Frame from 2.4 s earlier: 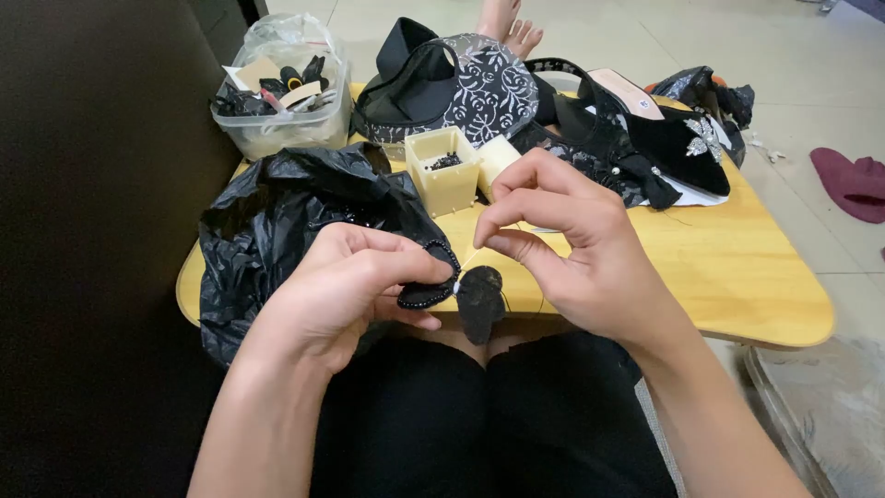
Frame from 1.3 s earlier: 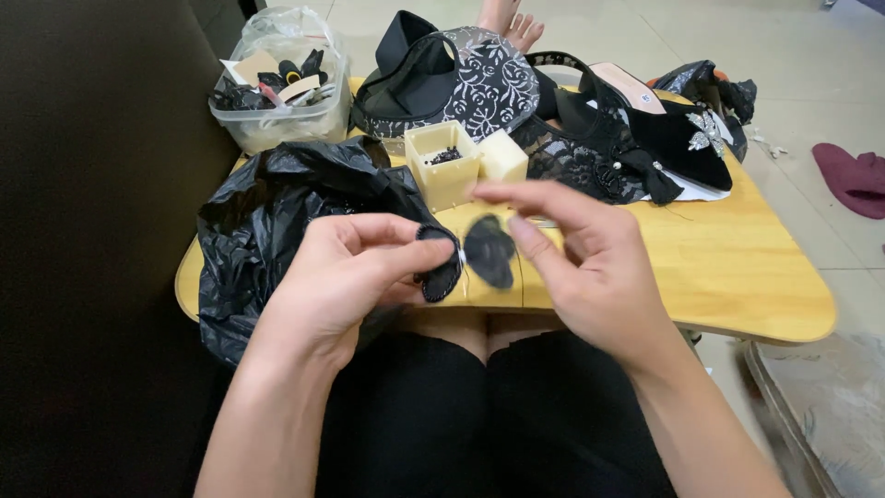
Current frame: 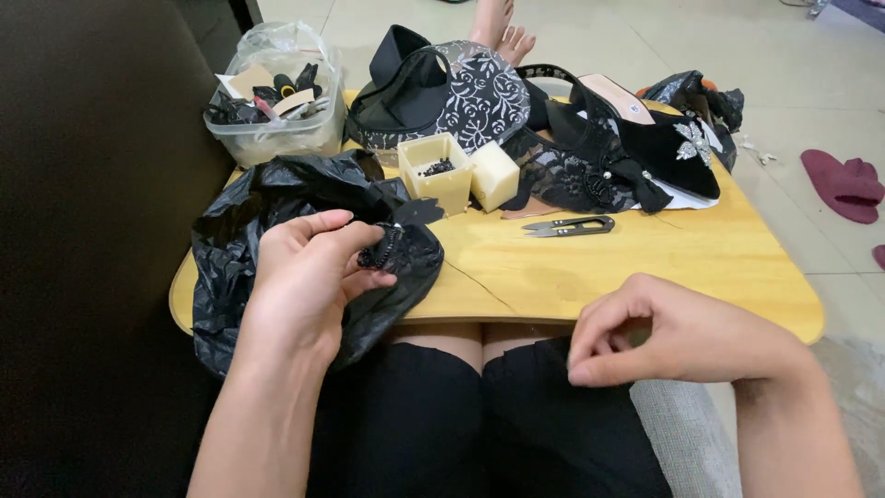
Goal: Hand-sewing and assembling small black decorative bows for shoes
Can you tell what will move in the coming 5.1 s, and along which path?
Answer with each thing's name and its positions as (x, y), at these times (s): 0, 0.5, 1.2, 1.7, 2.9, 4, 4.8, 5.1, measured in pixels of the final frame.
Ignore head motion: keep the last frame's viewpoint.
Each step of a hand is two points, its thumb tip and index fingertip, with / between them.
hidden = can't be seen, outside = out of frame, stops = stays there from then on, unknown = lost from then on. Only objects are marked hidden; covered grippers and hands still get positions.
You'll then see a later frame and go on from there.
black beaded fabric bow: (396, 231) (452, 261) (422, 214) (370, 210) (461, 235) (510, 205) (524, 210) (527, 214)
sewing needle with black thread: (505, 304) (488, 236) (470, 257) (578, 245) (515, 286) (519, 289) stops
left hand: (368, 228)/(358, 217) (419, 250)/(403, 228) (389, 221)/(348, 201) (341, 210)/(287, 187) (416, 231)/(389, 208) (417, 191)/(462, 219) (475, 215)/(490, 228) (478, 224)/(490, 227)
right hand: (581, 379)/(587, 393) (500, 241)/(492, 231) (508, 232)/(464, 275) (603, 230)/(588, 247) (505, 219)/(471, 244) (533, 198)/(505, 216) (548, 206)/(523, 238) (552, 209)/(526, 228)

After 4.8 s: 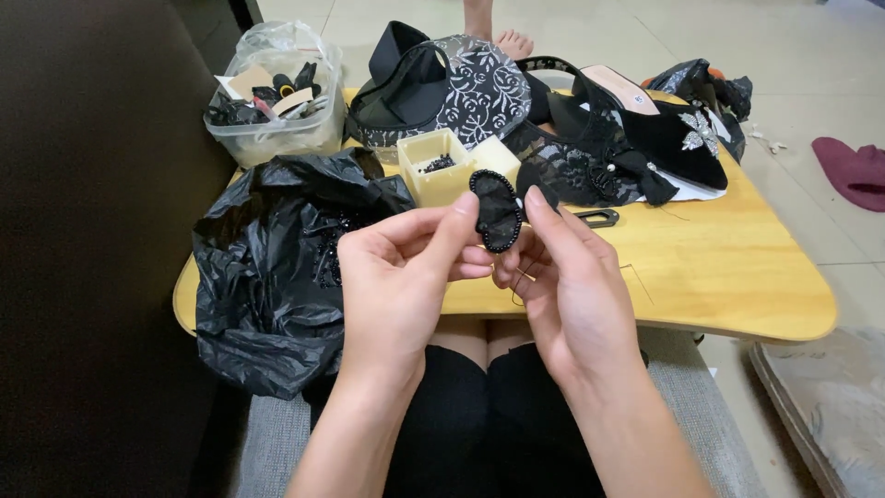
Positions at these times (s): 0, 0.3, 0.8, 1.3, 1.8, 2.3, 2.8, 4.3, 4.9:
black beaded fabric bow: (516, 203) (518, 207) (515, 215) (520, 214) (516, 216) (494, 215) (491, 187) (410, 212) (412, 221)
sewing needle with black thread: (517, 284) (516, 284) (508, 285) (510, 293) (511, 285) (496, 298) (512, 271) (446, 285) (526, 307)
left hand: (466, 208)/(482, 222) (469, 218)/(482, 221) (476, 232)/(479, 227) (478, 241)/(482, 231) (468, 223)/(481, 232) (479, 240)/(487, 240) (473, 239)/(451, 234) (321, 242)/(333, 246) (384, 219)/(400, 224)
right hand: (539, 198)/(516, 231) (544, 202)/(519, 221) (539, 207)/(518, 226) (546, 211)/(525, 231) (540, 213)/(520, 235) (516, 217)/(490, 243) (511, 179)/(511, 223) (423, 192)/(436, 242) (420, 211)/(413, 246)

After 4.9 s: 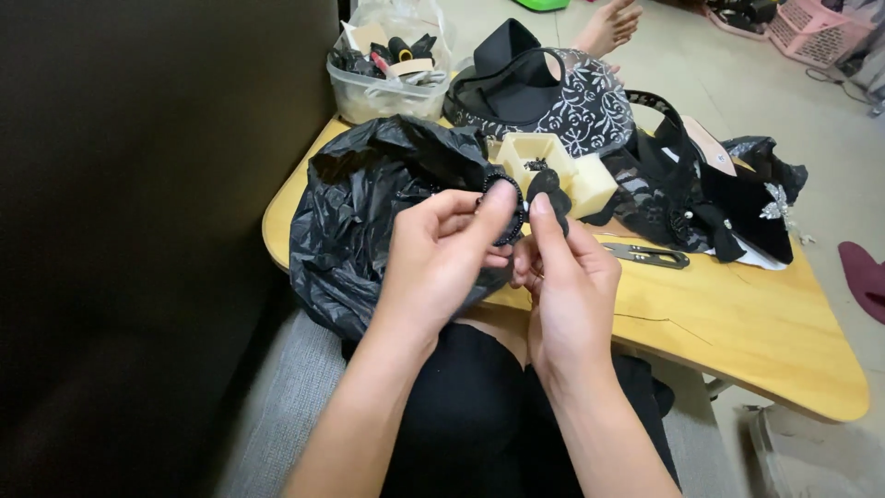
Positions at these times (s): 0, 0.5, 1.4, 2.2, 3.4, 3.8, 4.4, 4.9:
black beaded fabric bow: (527, 206) (537, 203) (591, 236) (593, 247) (633, 232) (602, 233) (676, 205) (623, 203)
sewing needle with black thread: (619, 315) (641, 313) (698, 320) (706, 326) (708, 332) (678, 323) (574, 288) (565, 288)
left hand: (509, 195)/(505, 206) (543, 218)/(520, 205) (567, 248)/(566, 237) (570, 252)/(578, 243) (567, 228)/(592, 235) (555, 238)/(568, 240) (570, 189)/(588, 193) (570, 196)/(585, 205)
right hand: (538, 199)/(519, 230) (548, 216)/(529, 227) (612, 241)/(596, 260) (614, 251)/(603, 271) (654, 248)/(649, 265) (623, 247)/(604, 253) (674, 222)/(642, 244) (639, 220)/(618, 223)

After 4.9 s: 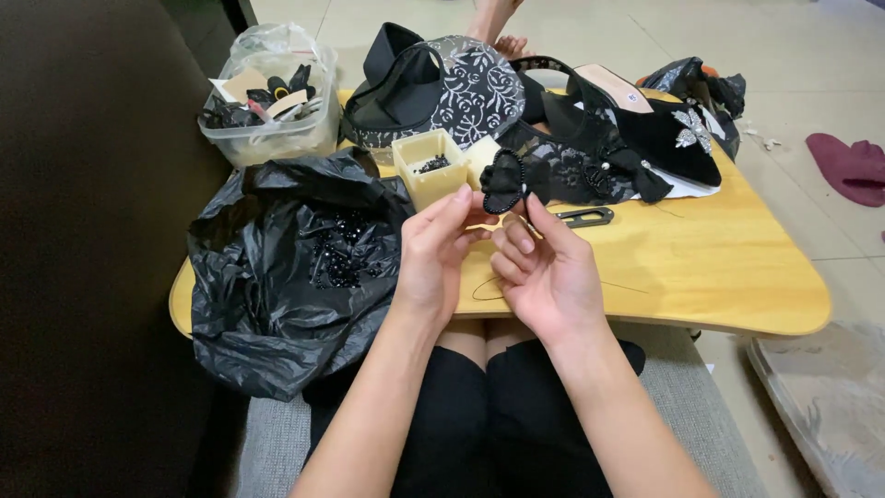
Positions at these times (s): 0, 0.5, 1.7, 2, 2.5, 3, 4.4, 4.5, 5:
black beaded fabric bow: (519, 184) (501, 197) (493, 208) (492, 206) (436, 194) (391, 197) (381, 207) (382, 205) (430, 220)
sewing needle with black thread: (489, 285) (486, 290) (487, 287) (485, 290) (495, 218) (635, 208) (616, 246) (615, 248) (634, 255)
left hand: (461, 194)/(486, 195) (493, 213)/(491, 197) (475, 204)/(473, 209) (482, 197)/(486, 202) (439, 178)/(441, 192) (378, 191)/(398, 185) (367, 196)/(382, 212) (368, 196)/(381, 212) (423, 214)/(431, 215)
right hand: (540, 196)/(521, 205) (518, 211)/(495, 216) (511, 213)/(492, 218) (508, 213)/(494, 224) (515, 211)/(498, 221) (700, 181)/(701, 184) (707, 179)/(676, 192) (706, 181)/(675, 193) (723, 188)/(693, 201)

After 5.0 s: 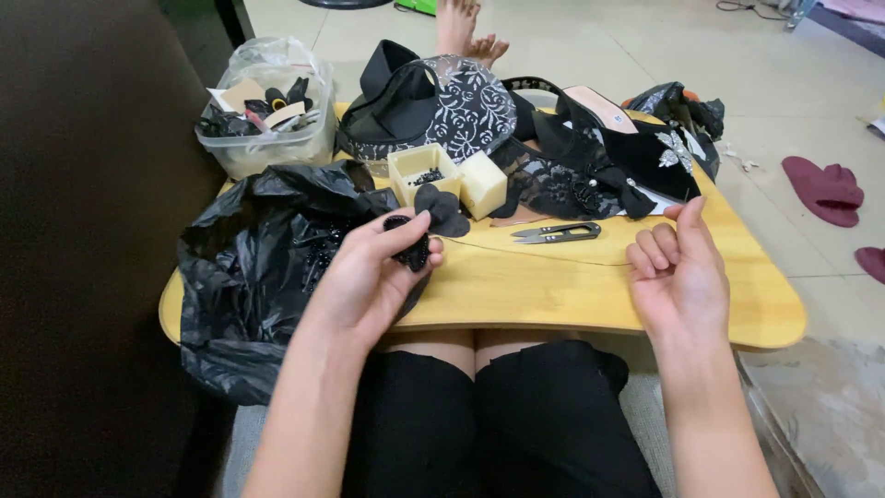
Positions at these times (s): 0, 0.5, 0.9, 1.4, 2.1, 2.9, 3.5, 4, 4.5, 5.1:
black beaded fabric bow: (426, 225) (489, 238) (512, 247) (523, 255) (530, 259) (532, 264) (535, 265) (530, 252) stops
sewing needle with black thread: (622, 263) (539, 229) (540, 255) (542, 289) hidden hidden hidden (534, 306) stops
left hand: (420, 219)/(427, 220) (482, 248)/(492, 238) (496, 255)/(479, 216) (507, 261)/(489, 225) (513, 264)/(507, 235) (516, 266)/(511, 241) (519, 266)/(512, 242) (516, 259)/(501, 225) (515, 262)/(491, 219) (513, 260)/(488, 220)
right hand: (706, 199)/(679, 212) (553, 219)/(540, 227) (528, 265)/(533, 227) (522, 271)/(525, 247) (527, 276)/(534, 261) (525, 280)/(536, 262) (529, 278)/(539, 264) (536, 271)/(538, 250) (539, 266)/(539, 257) (538, 270)/(536, 248)

